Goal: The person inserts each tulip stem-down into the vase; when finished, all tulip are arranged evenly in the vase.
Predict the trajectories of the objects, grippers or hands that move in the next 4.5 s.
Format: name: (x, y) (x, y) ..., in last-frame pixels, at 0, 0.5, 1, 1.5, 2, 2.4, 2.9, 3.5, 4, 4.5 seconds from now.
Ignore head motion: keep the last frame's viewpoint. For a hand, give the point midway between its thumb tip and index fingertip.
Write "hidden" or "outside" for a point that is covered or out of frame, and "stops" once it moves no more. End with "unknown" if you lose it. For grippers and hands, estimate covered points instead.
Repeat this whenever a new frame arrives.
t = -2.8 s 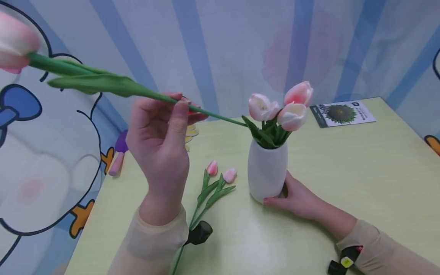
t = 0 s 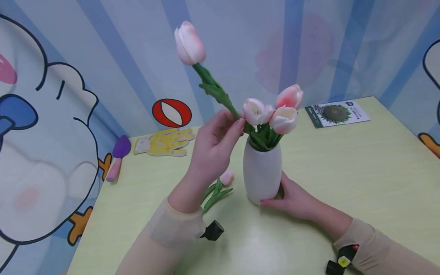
pink tulip with green stem: (214, 87) (230, 98) (229, 104) (240, 115) stops
pink tulip with green stem: (194, 208) (194, 208) (194, 208) (194, 208) (194, 208) (194, 208) (194, 208) (196, 207) (194, 206) (191, 200)
left hand: (243, 124) (249, 132) (238, 118) (246, 129) (246, 130) (212, 159) (198, 201) (200, 205) (198, 204) (196, 198)

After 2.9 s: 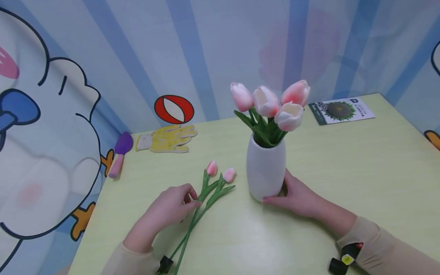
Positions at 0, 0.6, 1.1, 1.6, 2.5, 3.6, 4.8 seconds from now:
pink tulip with green stem: (199, 204) (198, 204) (195, 202) (195, 193) (206, 139) (150, 100) (135, 106)
left hand: (201, 198) (203, 202) (201, 202) (198, 195) (192, 164) (176, 122) (183, 118)

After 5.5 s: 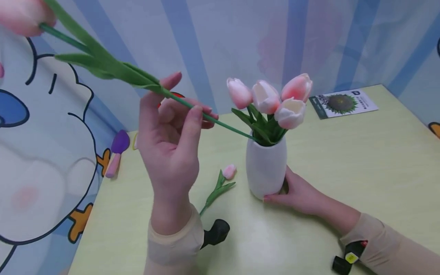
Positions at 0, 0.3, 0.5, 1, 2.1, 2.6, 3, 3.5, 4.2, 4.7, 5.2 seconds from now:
pink tulip with green stem: (131, 76) (148, 66) (175, 67) (197, 73) (204, 90) (219, 91) (233, 96) (247, 106) (249, 114) stops
left hand: (192, 97) (207, 93) (223, 95) (239, 110) (235, 108) (231, 109) (243, 113) (250, 124) (253, 130) (249, 125) (241, 123)

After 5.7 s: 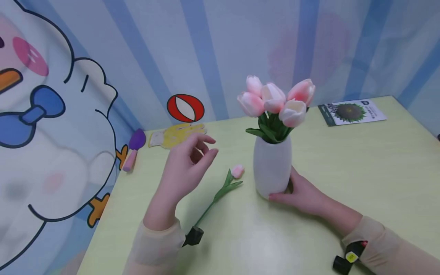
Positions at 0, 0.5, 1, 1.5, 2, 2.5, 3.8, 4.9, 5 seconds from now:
pink tulip with green stem: (217, 197) (217, 197) (215, 197) (216, 196) (212, 185) (215, 165) (205, 102) (153, 83) (146, 86)
left hand: (216, 148) (213, 188) (210, 202) (210, 203) (207, 191) (215, 175) (222, 129) (183, 103) (177, 104)

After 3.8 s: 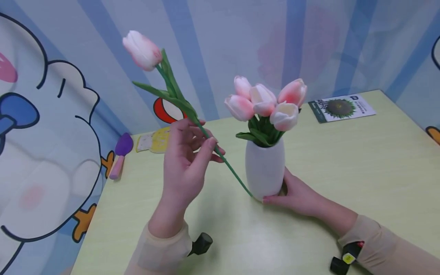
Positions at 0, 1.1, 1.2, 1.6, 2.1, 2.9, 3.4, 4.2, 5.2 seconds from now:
pink tulip with green stem: (188, 109) (121, 93) (112, 96) (120, 99) (137, 95) (187, 61) (222, 74) (203, 88) (240, 113)
left hand: (210, 133) (167, 108) (160, 109) (169, 111) (190, 112) (221, 95) (244, 113) (227, 106) (243, 117)

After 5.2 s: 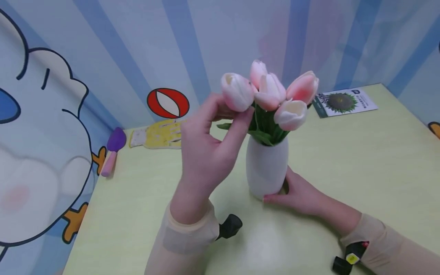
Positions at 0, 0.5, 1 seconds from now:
pink tulip with green stem: (245, 109) (256, 114) (257, 122)
left hand: (247, 113) (251, 118) (252, 125)

